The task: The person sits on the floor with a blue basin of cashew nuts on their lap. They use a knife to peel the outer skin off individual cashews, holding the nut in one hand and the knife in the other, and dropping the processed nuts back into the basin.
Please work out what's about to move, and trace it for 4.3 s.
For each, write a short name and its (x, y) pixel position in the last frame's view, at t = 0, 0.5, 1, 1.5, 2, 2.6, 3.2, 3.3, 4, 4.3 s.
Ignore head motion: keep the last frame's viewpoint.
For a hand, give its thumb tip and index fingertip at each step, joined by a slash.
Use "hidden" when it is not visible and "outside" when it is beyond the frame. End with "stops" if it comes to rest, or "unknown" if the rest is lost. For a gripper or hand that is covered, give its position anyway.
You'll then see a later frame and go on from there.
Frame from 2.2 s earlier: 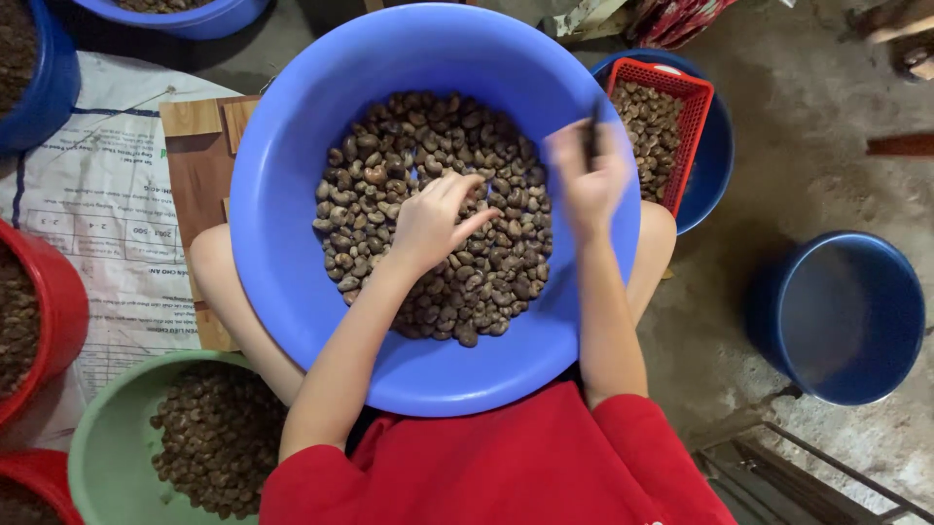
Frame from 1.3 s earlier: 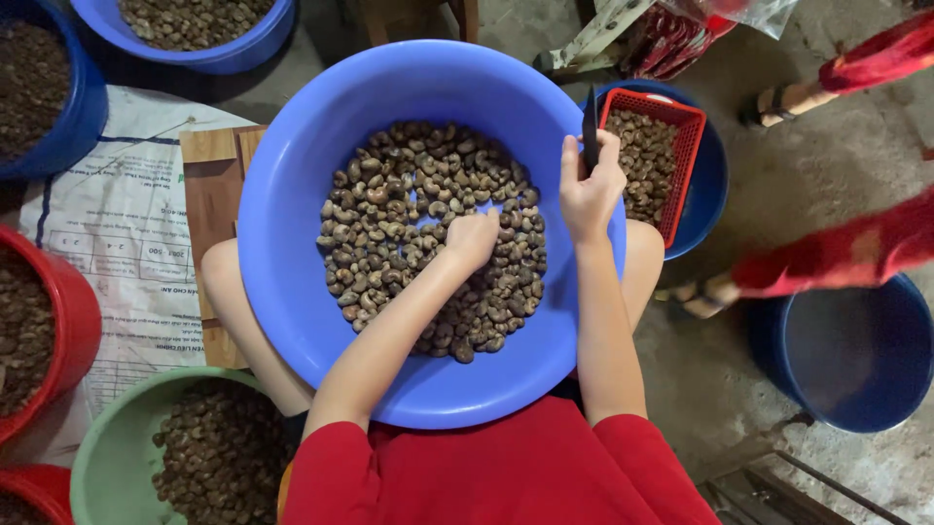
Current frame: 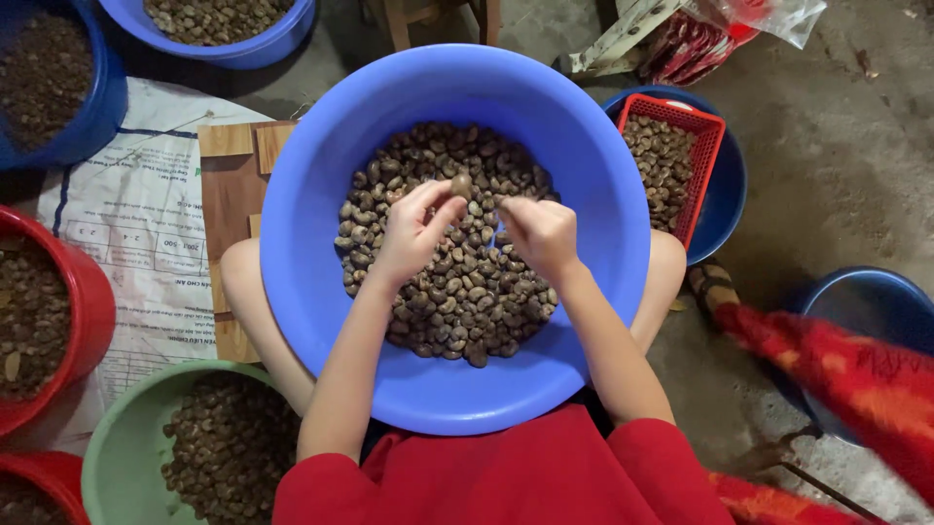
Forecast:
small dark-bladed knife: (501, 206) (516, 183) (513, 181) (500, 180) (495, 193) (510, 177) (485, 194) (505, 186) (668, 154) (648, 159)
brown cashew nut: (461, 185) (481, 212) (491, 219) (479, 204) (456, 190) (479, 212) (459, 207) (472, 212) hidden hidden
left hand: (457, 198)/(462, 189) (480, 227)/(473, 205) (479, 222)/(482, 212) (481, 218)/(478, 197) (456, 201)/(448, 178) (484, 230)/(482, 207) (461, 216)/(455, 207) (476, 226)/(466, 212) (480, 189)/(480, 182) (489, 199)/(476, 196)
right hand: (500, 212)/(503, 205) (507, 195)/(510, 199) (498, 204)/(501, 203) (501, 203)/(504, 190) (495, 202)/(503, 205) (495, 208)/(499, 200) (494, 207)/(504, 211) (493, 202)/(500, 197) (645, 148)/(659, 157) (635, 155)/(647, 158)

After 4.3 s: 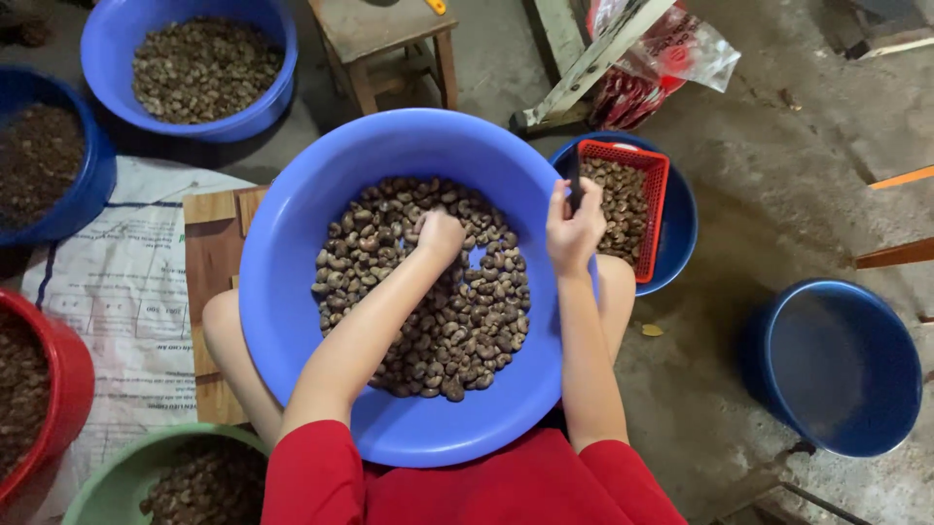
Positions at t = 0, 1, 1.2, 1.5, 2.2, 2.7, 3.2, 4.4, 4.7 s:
small dark-bladed knife: (575, 184) (461, 230) (453, 219) (458, 215) (455, 224) (464, 221) (448, 228) (589, 184) (502, 191)
brown cashew nut: hidden (438, 235) (441, 239) (450, 242) (420, 221) (437, 243) (427, 227) hidden hidden
left hand: (453, 235)/(441, 234) (425, 240)/(439, 232) (431, 247)/(441, 236) (440, 248)/(456, 251) (418, 236)/(429, 228) (448, 262)/(447, 240) (425, 239)/(432, 237) (410, 249)/(414, 237) (423, 223)/(425, 233)
right hand: (563, 181)/(574, 183) (456, 237)/(460, 226) (453, 234)/(457, 225) (456, 229)/(457, 231) (458, 234)/(471, 240) (453, 245)/(454, 237) (456, 238)/(457, 236) (556, 184)/(579, 187) (479, 207)/(491, 206)

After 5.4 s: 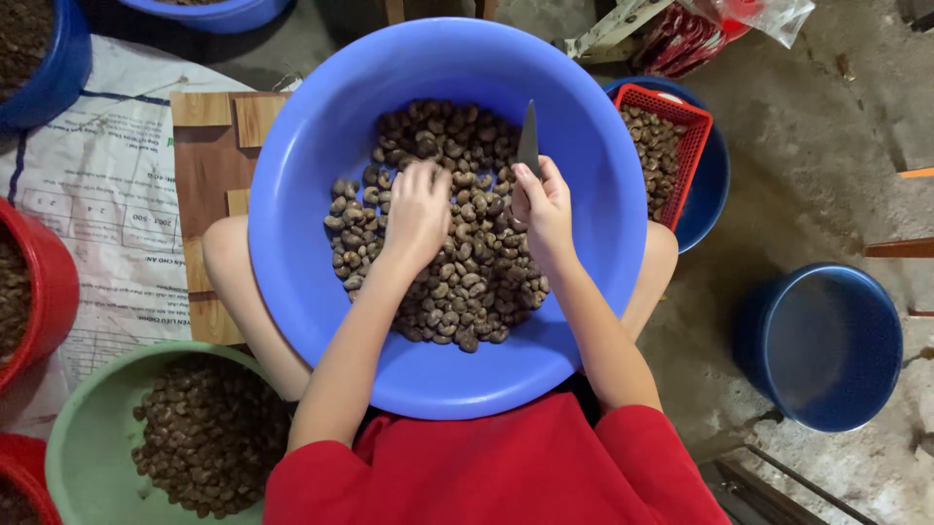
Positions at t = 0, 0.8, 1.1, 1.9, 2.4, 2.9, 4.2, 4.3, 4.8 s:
small dark-bladed knife: (528, 146) (522, 148) (518, 151) (501, 162) (488, 171) (498, 168) (517, 190) (525, 182) outside
brown cashew nut: hidden hidden hidden (480, 182) (437, 171) (478, 210) (487, 212) (497, 220) hidden
left hand: (439, 197)/(442, 170) (486, 223)/(489, 195) (491, 232)/(494, 223) (477, 197)/(480, 172) (438, 183)/(428, 159) (479, 222)/(476, 199) (489, 230)/(488, 199) (499, 240)/(494, 205) (464, 253)/(454, 232)
right hand: (520, 167)/(519, 170) (512, 168)/(515, 172) (509, 170)/(510, 174) (490, 188)/(489, 185) (495, 188)/(506, 193) (487, 202)/(490, 192) (492, 214)/(503, 193) (507, 209)/(512, 203) outside/(923, 144)

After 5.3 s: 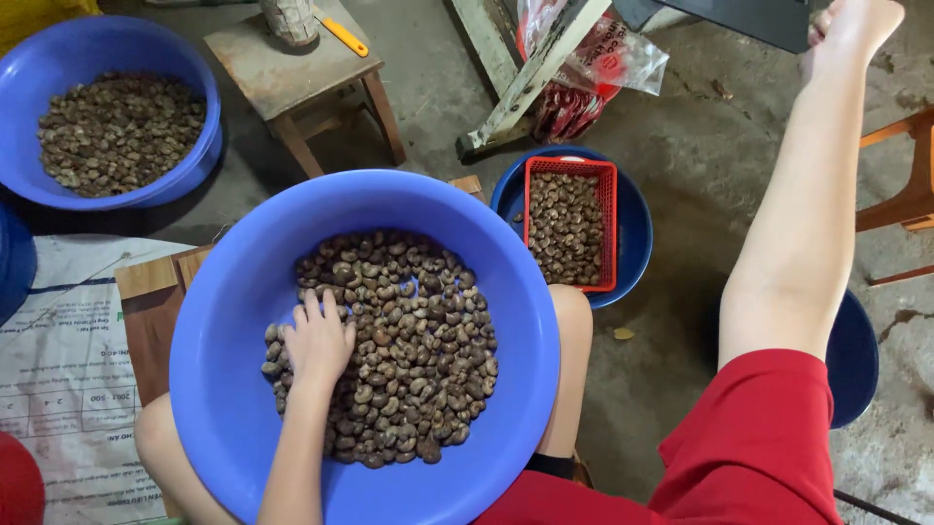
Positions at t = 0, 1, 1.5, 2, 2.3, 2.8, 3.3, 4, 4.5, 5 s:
small dark-bladed knife: (752, 17) (405, 271) (400, 284) (398, 284) (396, 308) (414, 280) (414, 281) (411, 282) (405, 298) (402, 279)
brown cashew nut: hidden (390, 311) (390, 311) (370, 301) (363, 302) (369, 320) (392, 310) (379, 325) (367, 311) (376, 315)
left hand: (352, 327)/(324, 291) (385, 326)/(384, 304) (393, 334)/(387, 307) (368, 315)/(376, 307) (356, 317)/(371, 308) (369, 334)/(374, 317) (393, 329)/(387, 304) (383, 338)/(375, 312) (370, 325)/(376, 324) (383, 331)/(373, 324)
right hand: outside/(861, 8) (392, 291)/(395, 285) (400, 305)/(398, 313) (395, 305)/(396, 305) (393, 313)/(403, 307) (408, 299)/(418, 298) (404, 305)/(402, 298) (399, 300)/(410, 298) (398, 314)/(399, 307) (402, 296)/(409, 290)

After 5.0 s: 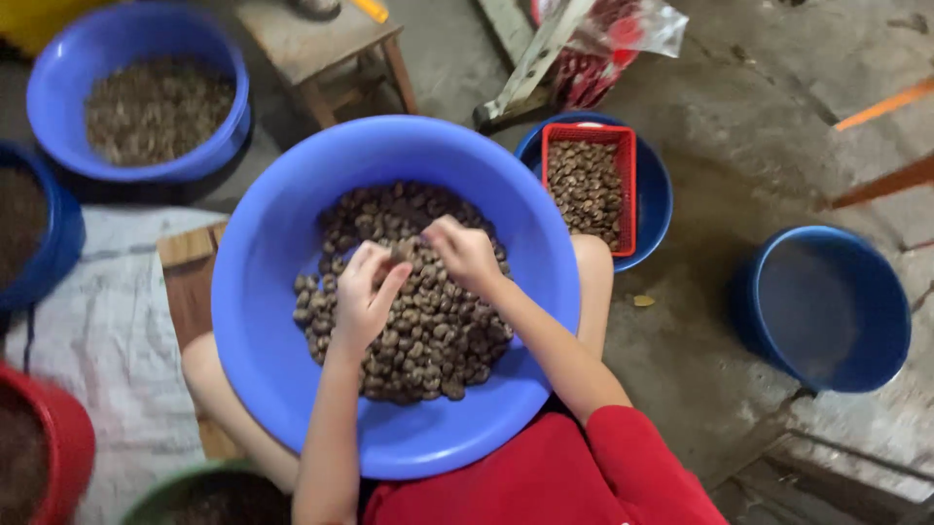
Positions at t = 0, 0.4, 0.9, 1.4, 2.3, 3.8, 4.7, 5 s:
small dark-bladed knife: (423, 227) (575, 170) (600, 140) (589, 142) (480, 176) (440, 194) (434, 230) (425, 237)
left hand: (406, 267)/(397, 262) (386, 256)/(356, 240) (499, 327)/(477, 301) (455, 239)/(464, 223) (399, 227)/(395, 221) (421, 208)/(408, 206) (398, 237)/(413, 238) (396, 241)/(403, 257)
right hand: (423, 243)/(430, 239) (541, 160)/(561, 153) (579, 144)/(596, 142) (578, 144)/(586, 148) (486, 190)/(490, 185) (450, 209)/(458, 206) (445, 226)/(444, 220) (439, 241)/(440, 237)

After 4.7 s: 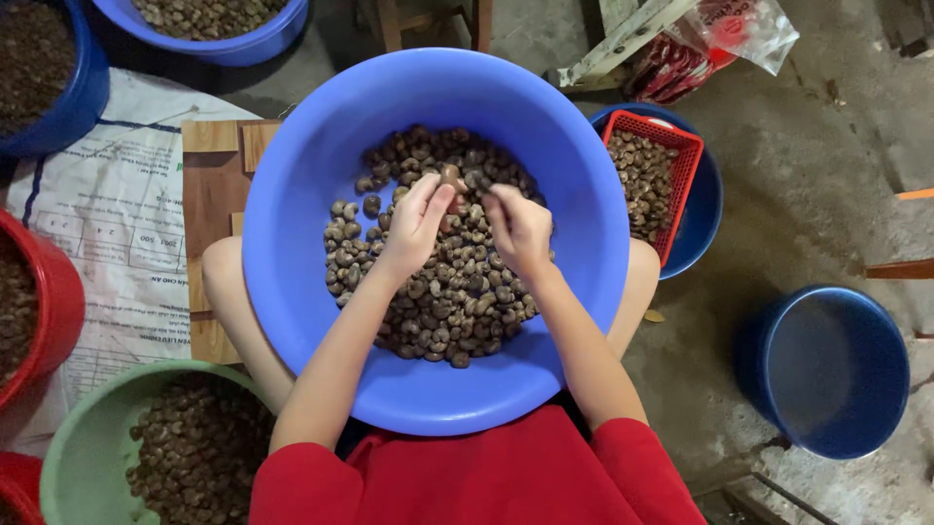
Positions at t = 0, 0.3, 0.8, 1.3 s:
brown cashew nut: (450, 174) (453, 180) (451, 187) (474, 204)
left hand: (448, 187)/(461, 192) (447, 191)/(447, 209) (451, 201)/(453, 205) (470, 220)/(464, 185)
right hand: (495, 188)/(496, 182) (487, 202)/(489, 198) (487, 206)/(494, 203) (486, 208)/(487, 196)

